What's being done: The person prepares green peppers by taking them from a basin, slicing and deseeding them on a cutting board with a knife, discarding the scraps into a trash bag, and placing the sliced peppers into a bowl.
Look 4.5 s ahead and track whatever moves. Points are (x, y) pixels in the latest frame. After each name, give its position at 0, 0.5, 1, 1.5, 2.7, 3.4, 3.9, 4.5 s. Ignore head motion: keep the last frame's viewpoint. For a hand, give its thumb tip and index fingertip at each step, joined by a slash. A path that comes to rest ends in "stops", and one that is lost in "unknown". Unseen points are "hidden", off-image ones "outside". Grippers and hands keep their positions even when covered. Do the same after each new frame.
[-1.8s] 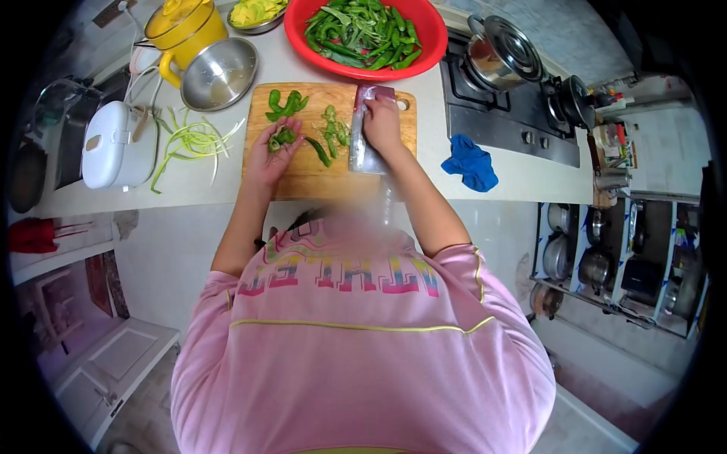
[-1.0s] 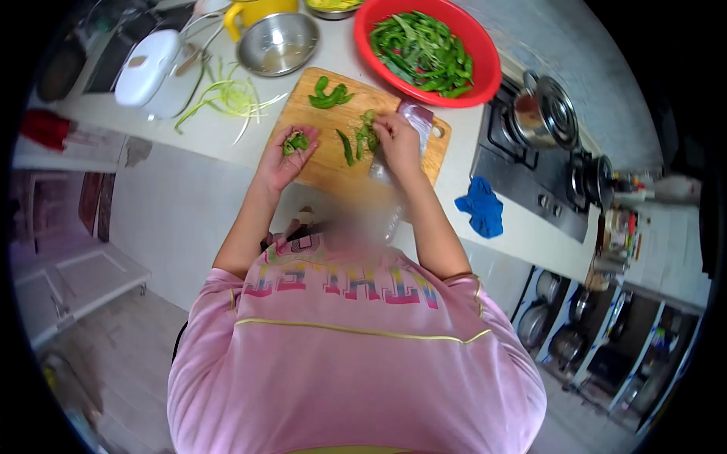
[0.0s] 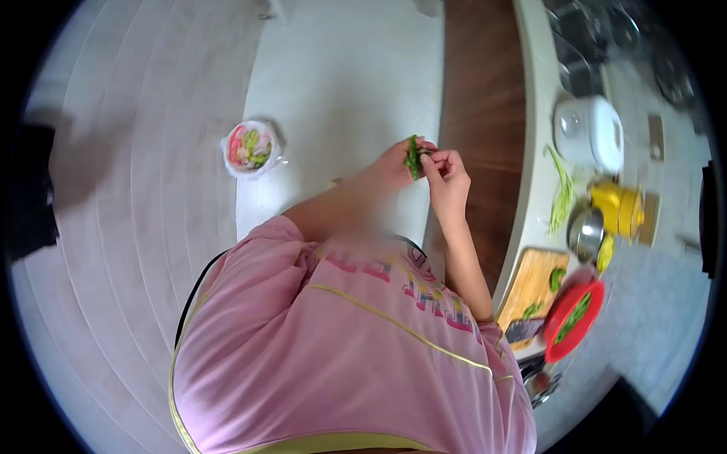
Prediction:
steel cleaver: (520, 330) (520, 330) (520, 330) (520, 330) (510, 347) (508, 348) (505, 349) (505, 356)
handful of pepper stem scraps: (416, 158) (230, 147) hidden hidden hidden hidden hidden hidden
bunch of sliced green pepper: (532, 310) (532, 310) (532, 310) (532, 310) (532, 310) (531, 313) (523, 323) (574, 333)
left hand: (414, 137)/(425, 144) (216, 145)/(225, 135) (194, 122)/(196, 126) (381, 88)/(385, 77) (527, 317)/(544, 316) (529, 313)/(539, 314) (521, 323)/(526, 326) (567, 337)/(575, 337)
right hand: (425, 157)/(432, 163) (322, 111)/(329, 121) (370, 119)/(369, 127) (494, 254)/(495, 256) (495, 353)/(495, 353) (494, 352)/(495, 353) (491, 354)/(493, 354) (492, 360)/(491, 361)

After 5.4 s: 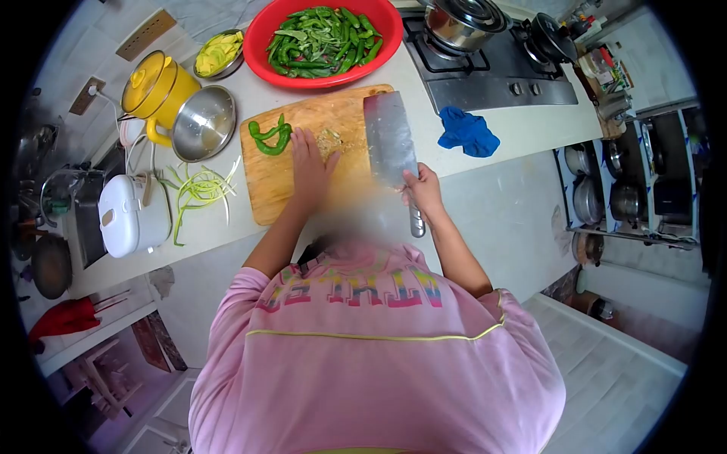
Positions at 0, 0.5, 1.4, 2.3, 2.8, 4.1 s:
steel cleaver: (392, 150) (325, 151) (226, 405) (314, 408) (309, 409) (243, 406)
left hand: (337, 154)/(306, 130) (339, 145)/(310, 125) (223, 359)/(205, 366) (324, 386)/(331, 397) (321, 384)/(332, 395) (316, 385)/(315, 385)
right hand: (403, 171)/(402, 171) (348, 183)/(347, 182) (249, 366)/(251, 364) (322, 386)/(324, 386) (311, 384)/(312, 383) (266, 384)/(268, 382)

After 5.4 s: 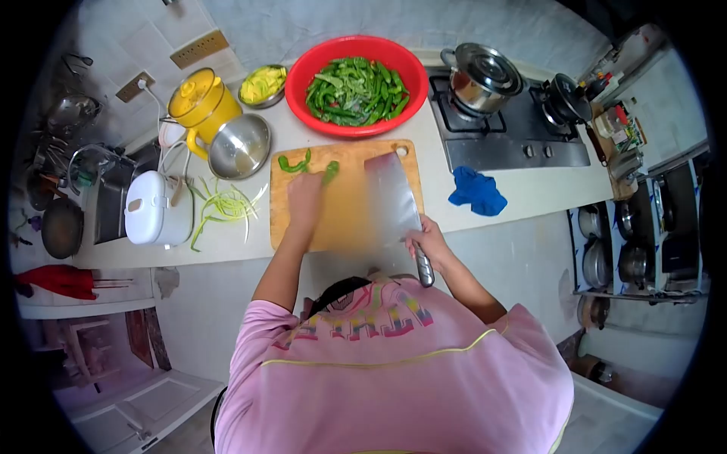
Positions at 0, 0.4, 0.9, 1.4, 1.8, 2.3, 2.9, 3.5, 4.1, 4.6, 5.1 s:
steel cleaver: (395, 207) (388, 204) (388, 205) (389, 206) (385, 206) (386, 201) (393, 199) (397, 200) (352, 198) (326, 191) (333, 197)
thick green pepper: (331, 171) (348, 209) (346, 194) (348, 200) (347, 200) (347, 205) (340, 202) (340, 202) (329, 210) (316, 209) (303, 214)
slender green pepper: hidden (334, 202) (330, 183) (330, 183) (330, 183) (330, 183) (333, 175) (324, 205) (327, 199) stops
left hand: (319, 187)/(321, 176) (337, 225)/(345, 210) (341, 207)/(345, 188) (340, 213)/(347, 200) (341, 208)/(349, 200) (344, 208)/(349, 202) (340, 197)/(339, 184) (320, 207)/(325, 199) (333, 217)/(338, 209) stops
right hand: (406, 231)/(407, 225) (399, 230)/(399, 223) (398, 230)/(398, 222) (397, 230)/(398, 224) (396, 229)/(397, 220) (406, 232)/(402, 227) (411, 224)/(412, 223) (413, 224)/(412, 225) (383, 223)/(390, 221) (359, 219)/(366, 213) (368, 224)/(375, 220)

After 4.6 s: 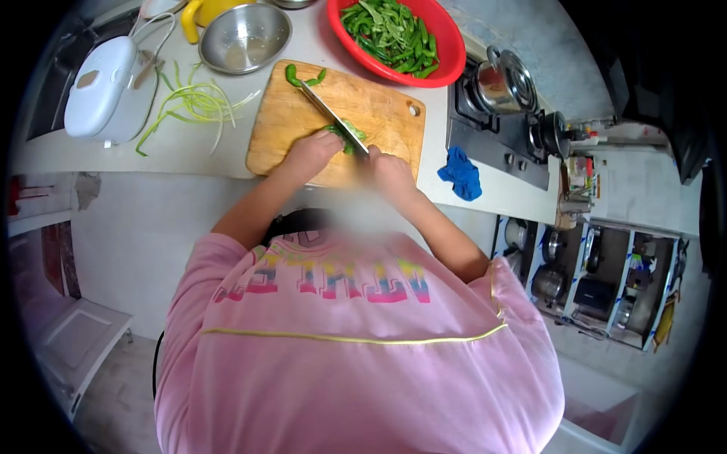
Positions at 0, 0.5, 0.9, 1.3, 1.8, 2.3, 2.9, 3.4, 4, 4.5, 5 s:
steel cleaver: (338, 121) (349, 131) (347, 116) (345, 131) (369, 113) (359, 134) (348, 134) (344, 126) (340, 130) (322, 116) (331, 129)
thick green pepper: (345, 140) (345, 142) (344, 139) (345, 143) (355, 119) stops
slender green pepper: (332, 129) (330, 129) (330, 129) (329, 129) (323, 133) (327, 137) (327, 136) (327, 136) (331, 144) stops
left hand: (334, 149)/(341, 143) (332, 150)/(341, 145) (332, 150)/(340, 145) (331, 152)/(338, 147) (322, 144)/(322, 133) (321, 145)/(319, 138) (321, 145)/(317, 139) (322, 145)/(319, 139) (319, 153)/(329, 144) stops
right hand: (367, 163)/(375, 160) (380, 172)/(387, 171) (371, 159)/(379, 159) (375, 173)/(384, 173) (382, 159)/(387, 160) (379, 179)/(388, 182) (370, 178)/(377, 182) (359, 165)/(366, 169) (372, 167)/(382, 170) (352, 154)/(361, 155) (359, 166)/(369, 169)

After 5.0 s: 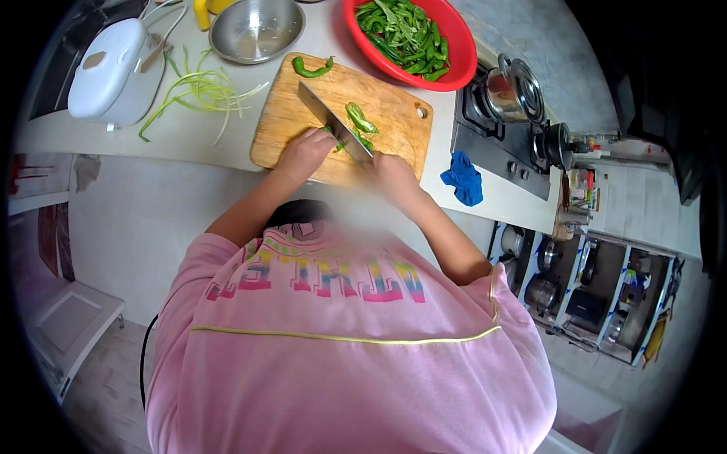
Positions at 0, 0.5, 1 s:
steel cleaver: (338, 126) (400, 118) (410, 138)
curved green pepper: (310, 73) (310, 73) (336, 131)
slender green pepper: (338, 141) (364, 129) (364, 129)
left hand: (328, 148)/(333, 144) (342, 107)/(352, 100) (325, 135)/(329, 124)
right hand: (364, 165)/(374, 168) (400, 167)/(402, 170) (409, 181)/(406, 183)

